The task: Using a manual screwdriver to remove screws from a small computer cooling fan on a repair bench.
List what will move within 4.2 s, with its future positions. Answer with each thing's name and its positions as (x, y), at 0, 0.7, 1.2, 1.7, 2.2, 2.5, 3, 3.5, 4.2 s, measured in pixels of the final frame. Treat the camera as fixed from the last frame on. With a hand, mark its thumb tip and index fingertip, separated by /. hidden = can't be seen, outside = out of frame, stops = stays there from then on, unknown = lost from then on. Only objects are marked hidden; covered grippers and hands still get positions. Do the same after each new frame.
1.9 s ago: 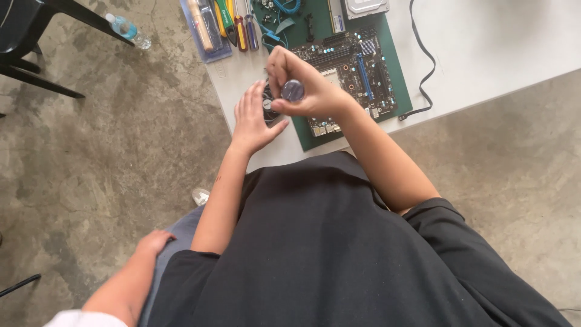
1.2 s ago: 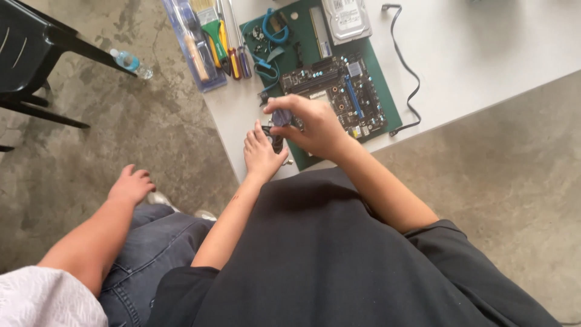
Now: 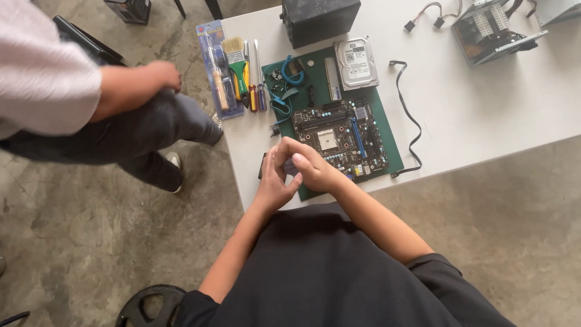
screwdriver with clear purple handle: (290, 167) (281, 171) (297, 155) (288, 162) (285, 149) (282, 162) (293, 156) (289, 148) (294, 140)
left hand: (299, 175)/(285, 146) (291, 174)/(286, 168) (298, 168)/(300, 145) (298, 163)/(287, 154) (284, 160)/(287, 142) (292, 161)/(283, 152) (298, 162)/(292, 147) (295, 157)/(289, 139) (264, 155)/(274, 134)
right hand: (293, 156)/(276, 165) (272, 175)/(269, 165) (289, 165)/(299, 134) (276, 173)/(283, 135) (285, 157)/(281, 136) (271, 175)/(270, 150) (280, 172)/(284, 135) (292, 159)/(284, 124) (284, 149)/(287, 125)

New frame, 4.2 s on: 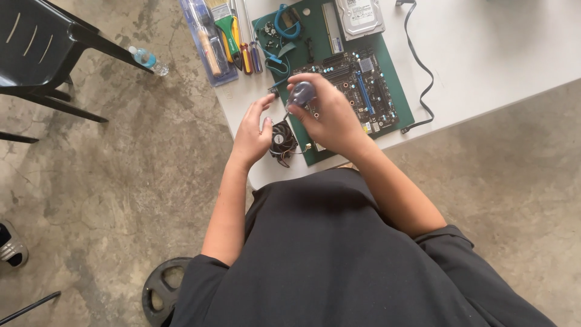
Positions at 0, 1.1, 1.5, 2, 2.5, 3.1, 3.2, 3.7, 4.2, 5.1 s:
screwdriver with clear purple handle: (299, 97) (298, 111) (291, 111) (282, 108) (274, 104) (275, 99) (277, 100) (277, 98) (282, 99) (286, 103)
left hand: (266, 120)/(275, 95) (299, 148)/(281, 122) (296, 148)/(280, 123) (298, 147)/(281, 123) (290, 127)/(280, 100) (263, 98)/(271, 68) (270, 101)/(275, 74) (273, 114)/(273, 108) (296, 139)/(285, 123) (289, 133)/(261, 102)
right hand: (288, 109)/(290, 80) (283, 124)/(286, 119) (277, 104)/(273, 121) (290, 99)/(283, 118) (273, 88)/(268, 95) (273, 82)/(271, 65) (277, 82)/(276, 59) (276, 77)/(266, 93) (279, 78)/(271, 96) (271, 97)/(275, 111)

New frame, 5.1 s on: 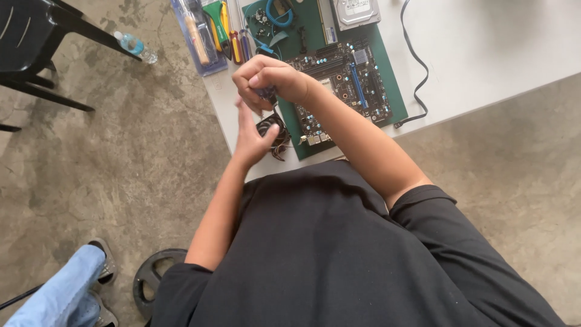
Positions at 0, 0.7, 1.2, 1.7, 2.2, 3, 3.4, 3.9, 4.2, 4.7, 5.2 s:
screwdriver with clear purple handle: (268, 94) (264, 90) (262, 97) (275, 86) (271, 90) (269, 98) (271, 97) (263, 94) (264, 108) (265, 106) (289, 88)
left hand: (276, 125)/(247, 92) (269, 98)/(256, 98) (278, 100)/(269, 86) (277, 101)/(277, 66) (293, 96)/(267, 81) (279, 106)/(278, 84) (275, 105)/(266, 96) (280, 147)/(266, 104) (282, 147)/(273, 115) stops
right hand: (251, 87)/(258, 102) (243, 96)/(260, 75) (278, 93)/(247, 89) (270, 90)/(265, 80) (261, 104)/(266, 82) (287, 96)/(261, 96) (235, 100)/(281, 86) (289, 99)/(267, 102) (303, 99)/(288, 107) (308, 109)/(297, 116) (290, 91)/(318, 83)

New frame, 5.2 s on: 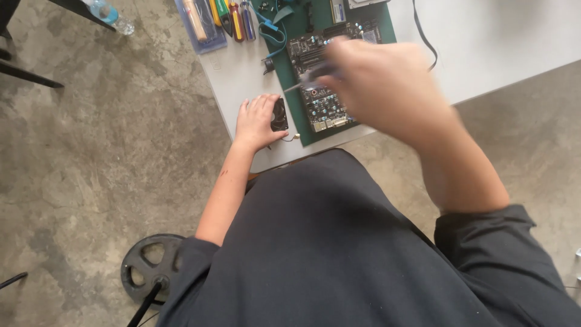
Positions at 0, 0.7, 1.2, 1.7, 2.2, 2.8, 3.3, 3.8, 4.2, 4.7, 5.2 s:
screwdriver with clear purple handle: (318, 74) (390, 118) (401, 115) (455, 112) (519, 118) (526, 127) (468, 100) (401, 111) (401, 108) (404, 102) (419, 90)
left hand: (287, 135)/(278, 98) (286, 128)/(273, 98) (292, 120)/(266, 93) (244, 11)/(249, 7) (248, 3)/outside (267, 13)/(270, 17) (238, 14)/(250, 18) (292, 98)/(295, 96) (280, 112)/(285, 112) (278, 113)/(279, 113) (282, 108)/(287, 112)
right hand: (318, 78)/(351, 71) (425, 122)/(428, 109) (448, 115)/(446, 106) (523, 136)/(513, 116) outside outside (543, 117)/(535, 103) (466, 112)/(459, 100) (463, 109)/(459, 96) (469, 98)/(462, 85) (489, 86)/(484, 73)

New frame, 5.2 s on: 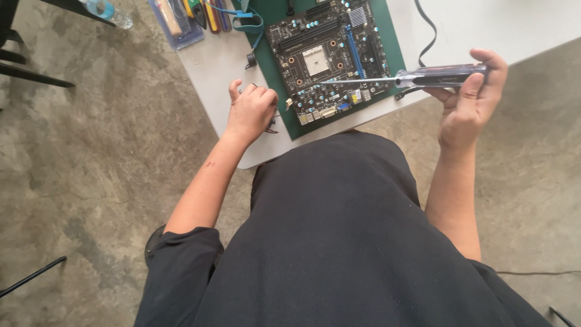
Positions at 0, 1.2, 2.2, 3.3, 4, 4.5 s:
screwdriver with clear purple handle: (399, 79) (316, 99) (271, 97) (272, 118) (263, 123) (272, 113)
small black cooling fan: (265, 113) (253, 103) (251, 107) (256, 119) (241, 122) (241, 122)
left hand: (265, 101)/(270, 106) (285, 114)/(281, 103) (274, 105)/(277, 104) (267, 109)/(271, 102) (268, 115)/(253, 84) (290, 110)/(274, 96)
right hand: (478, 71)/(474, 54) (346, 100)/(341, 80) (279, 92)/(269, 84) (271, 129)/(275, 105) (259, 124)/(271, 114) (276, 131)/(254, 101)

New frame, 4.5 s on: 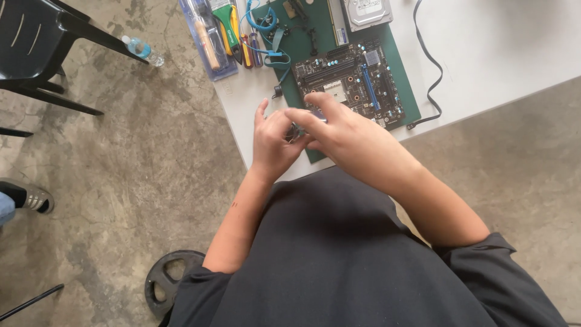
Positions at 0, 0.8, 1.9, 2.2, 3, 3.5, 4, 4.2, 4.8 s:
screwdriver with clear purple handle: (304, 130) (317, 117) (307, 126) (302, 126) (311, 126) (309, 126) (299, 136) (297, 137) (316, 125)
left hand: (316, 131)/(303, 117) (311, 129)/(309, 117) (298, 135)/(294, 118) (301, 127)/(308, 130) (302, 138)/(300, 114) (292, 147)/(273, 115) (294, 148)/(262, 109) (291, 158)/(260, 117) (289, 149)/(260, 120)
right hand: (311, 143)/(297, 114) (352, 133)/(305, 120) (281, 139)/(323, 122) (326, 125)/(301, 119) (293, 132)/(319, 119) (340, 139)/(306, 134) (302, 153)/(292, 138) (305, 158)/(299, 161) (310, 130)/(308, 127)

